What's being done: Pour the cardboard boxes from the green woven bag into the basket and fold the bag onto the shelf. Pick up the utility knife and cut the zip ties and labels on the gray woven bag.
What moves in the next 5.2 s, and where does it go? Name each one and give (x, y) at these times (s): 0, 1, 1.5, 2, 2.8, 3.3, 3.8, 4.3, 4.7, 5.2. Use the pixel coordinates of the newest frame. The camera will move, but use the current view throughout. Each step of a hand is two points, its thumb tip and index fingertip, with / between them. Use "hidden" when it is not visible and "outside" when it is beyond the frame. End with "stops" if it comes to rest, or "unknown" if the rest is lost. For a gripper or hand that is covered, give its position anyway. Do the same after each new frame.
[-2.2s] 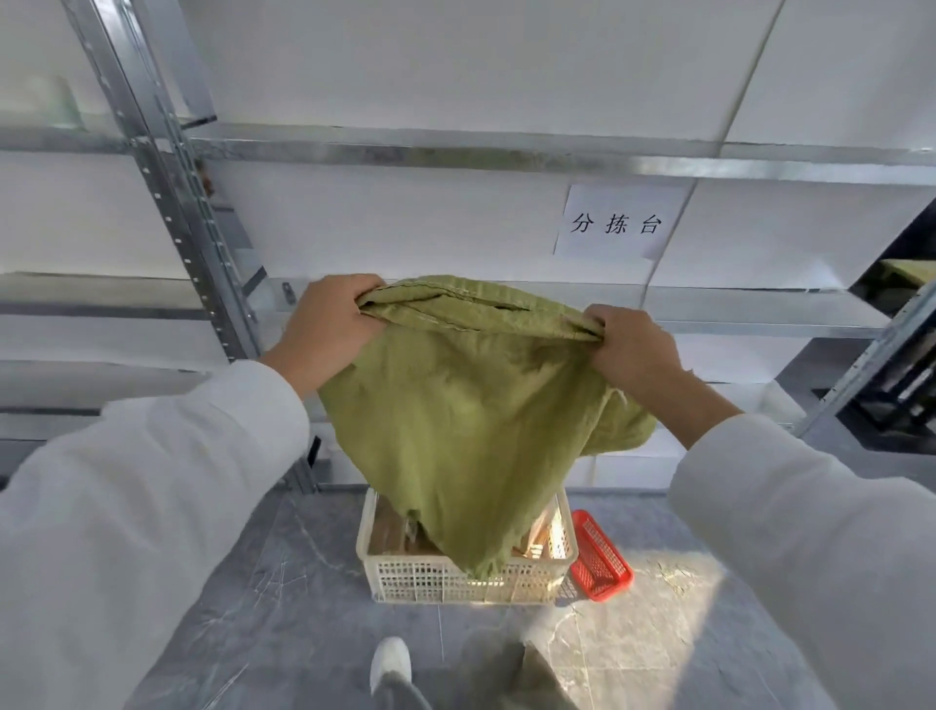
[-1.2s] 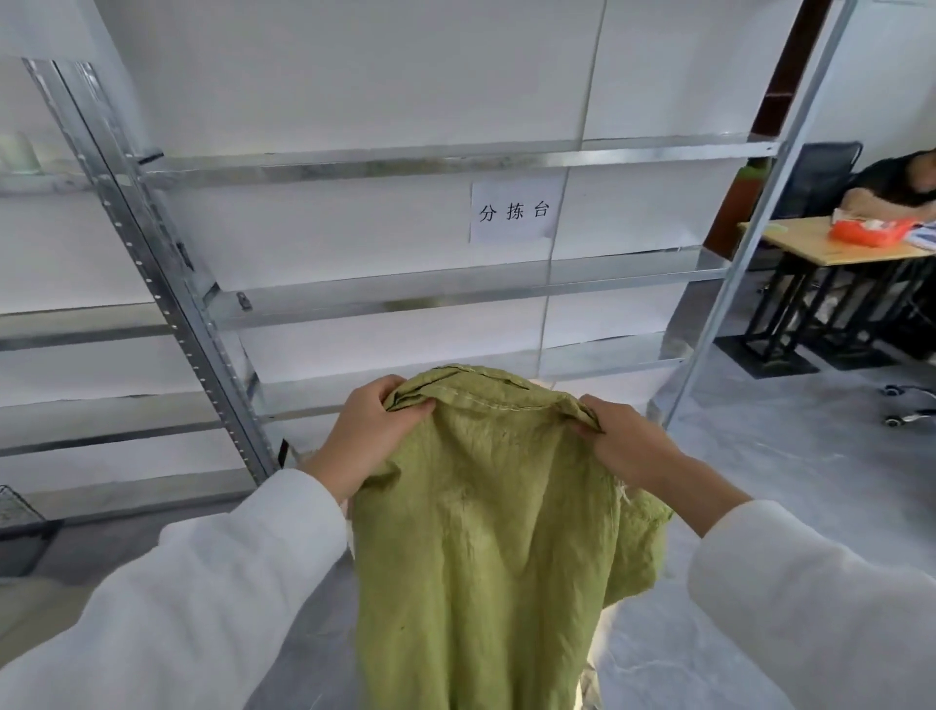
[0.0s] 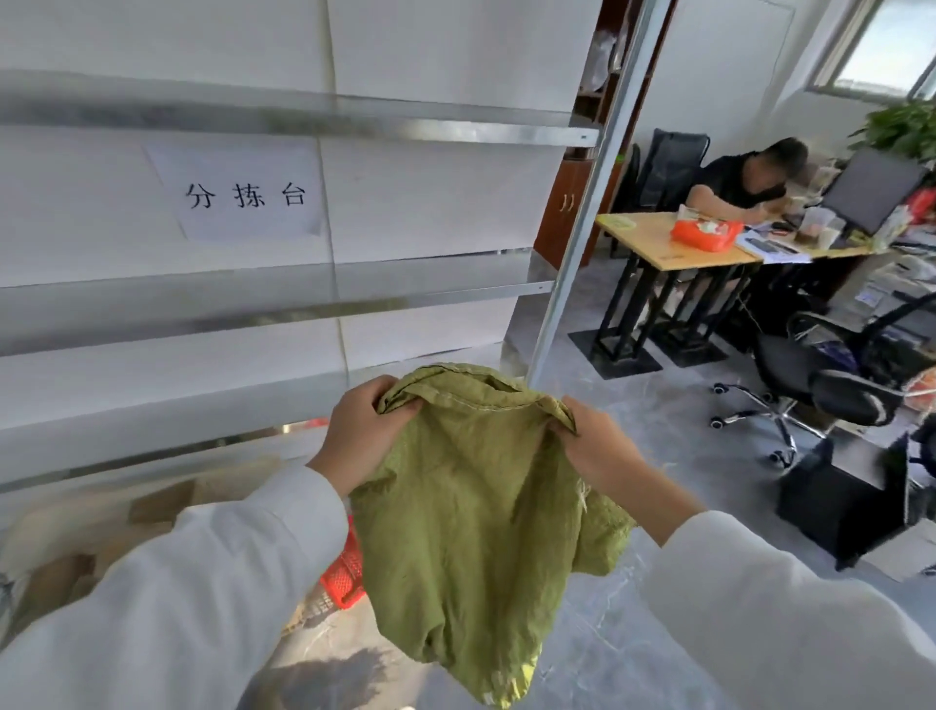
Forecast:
green woven bag: (475, 520) (497, 428) (500, 558) (505, 635) (482, 620) stops
left hand: (423, 397)/(418, 401) (477, 449)/(475, 423) (491, 647)/(493, 603) outside (479, 483)/(466, 465) (422, 596)/(401, 569) outside unknown
right hand: (555, 418)/(553, 429) (579, 416)/(555, 407) (561, 598)/(544, 592) (586, 708)/(566, 702) (554, 475)/(542, 454) (535, 477)/(511, 444) outside/(326, 683) outside outside outside

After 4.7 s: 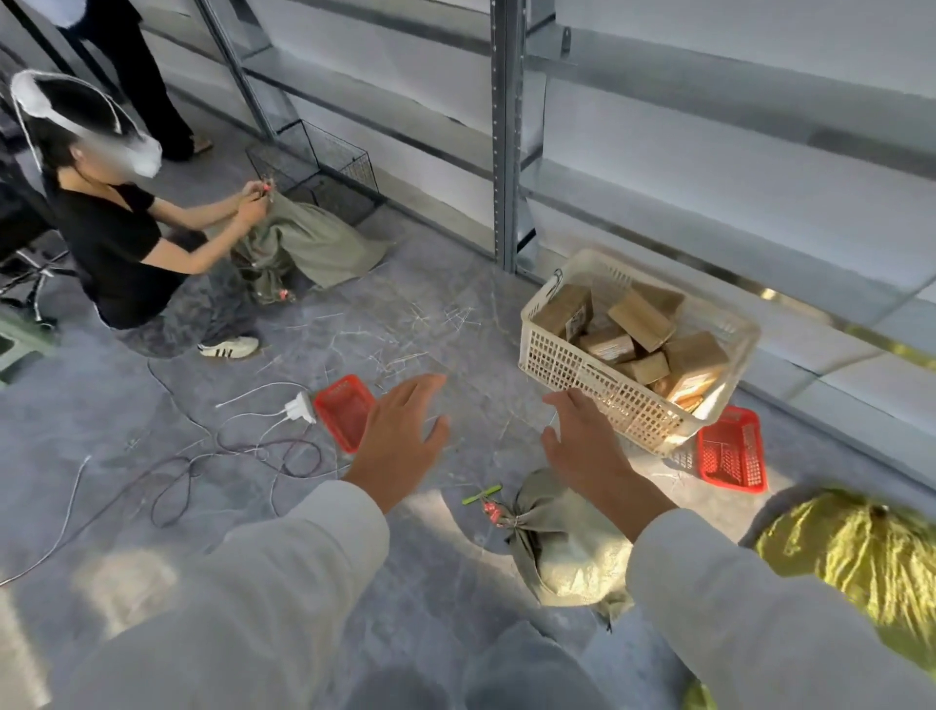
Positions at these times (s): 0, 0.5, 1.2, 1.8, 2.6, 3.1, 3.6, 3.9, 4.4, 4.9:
gray woven bag: (570, 545) (570, 545) (570, 545) (570, 545) (559, 554) (542, 519) (540, 520) (539, 520) (537, 520) (532, 519)
lime green utility knife: (481, 495) (481, 495) (479, 490) (500, 460) (540, 488) (525, 492) stops
white zip tie: hidden hidden (529, 528) (529, 528) (527, 523) (515, 470) (516, 472) stops
left hand: (443, 412)/(444, 376) (467, 401)/(472, 383) (464, 463)/(473, 457) (505, 407)/(512, 407) (517, 532)/(526, 524) (501, 485)/(510, 482) unknown
right hand: (546, 426)/(545, 396) (521, 423)/(522, 415) (470, 486)/(475, 491) (495, 467)/(489, 470) (537, 486)/(534, 500) (519, 488)/(521, 486) unknown

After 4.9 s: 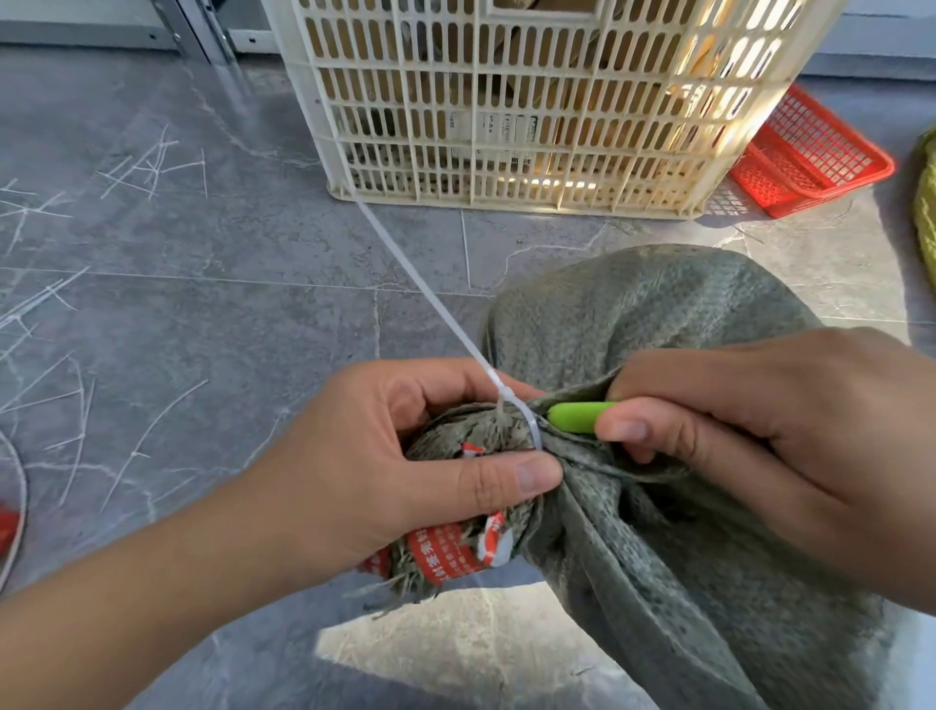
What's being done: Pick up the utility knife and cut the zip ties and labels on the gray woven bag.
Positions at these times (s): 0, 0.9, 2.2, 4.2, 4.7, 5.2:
gray woven bag: (687, 505) (639, 504) (436, 457) hidden hidden hidden
lime green utility knife: (622, 422) (637, 391) (200, 364) hidden hidden hidden
white zip tie: (505, 391) (432, 423) (113, 414) hidden hidden hidden
left hand: (547, 490)/(557, 424) (450, 511)/(450, 457) (75, 424)/(91, 442) unknown
right hand: (605, 407)/(649, 455) (628, 449)/(670, 479) (175, 365)/(173, 380) unknown

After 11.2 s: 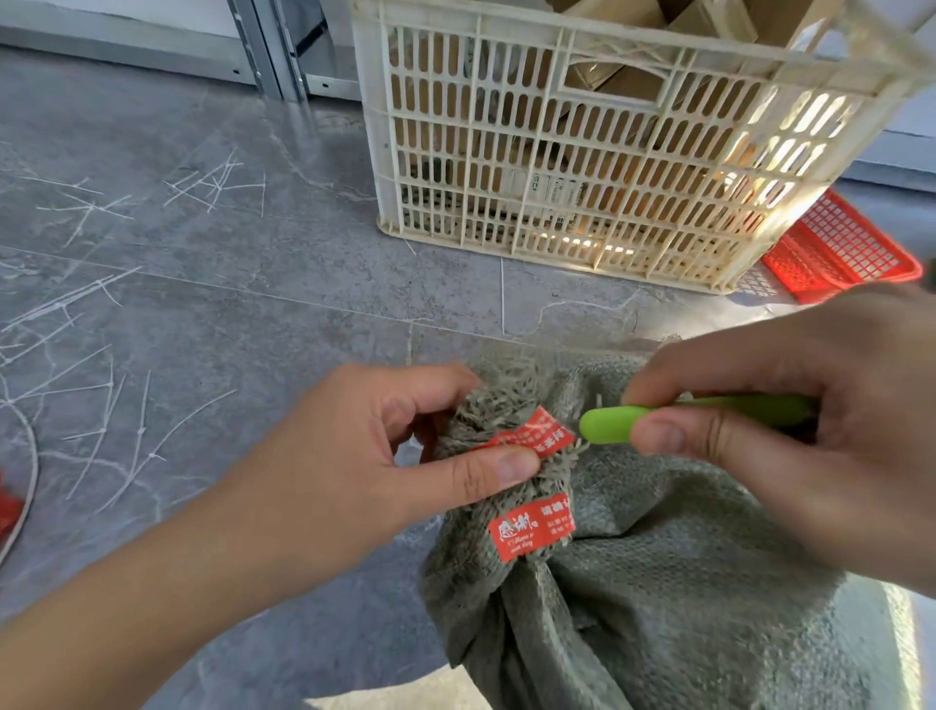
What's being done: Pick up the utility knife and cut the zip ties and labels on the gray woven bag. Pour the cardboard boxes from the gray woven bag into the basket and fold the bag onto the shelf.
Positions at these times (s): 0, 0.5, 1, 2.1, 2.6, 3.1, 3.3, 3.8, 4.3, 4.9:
gray woven bag: (665, 564) (666, 544) (641, 578) (643, 568) (628, 562) (602, 528) (602, 515) (640, 452) (714, 449) hidden
lime green utility knife: (695, 417) (649, 305) (578, 381) outside outside outside stops
left hand: (533, 471)/(546, 412) (514, 494)/(511, 431) (472, 420)/(484, 365) (483, 389)/(493, 372) (499, 453)/(511, 424) (515, 424)/(509, 420) (501, 409)/(488, 400) (531, 393)/(492, 396) (431, 474)/(437, 458) unknown
right hand: (638, 415)/(626, 369) (640, 269)/(612, 284) (566, 378)/(507, 375) outside unknown

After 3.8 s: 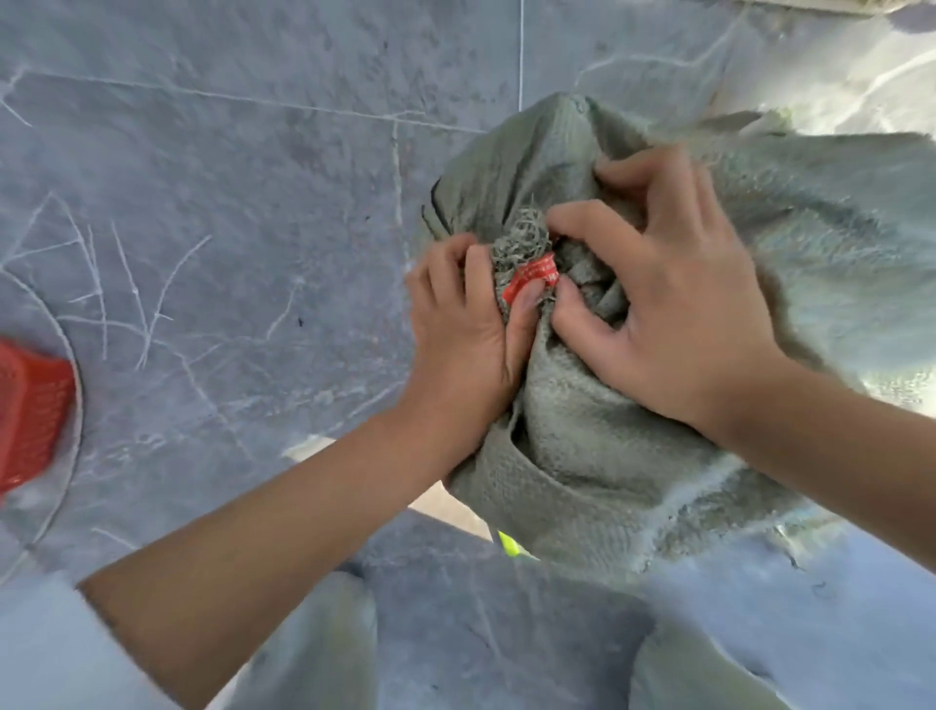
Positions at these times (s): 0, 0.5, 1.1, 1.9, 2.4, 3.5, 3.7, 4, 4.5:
gray woven bag: (658, 351) (749, 387) hidden hidden hidden hidden hidden hidden hidden
left hand: (529, 276)/(488, 262) (399, 410)/(407, 386) unknown
right hand: (564, 270)/(562, 217) (577, 371)/(589, 339) unknown

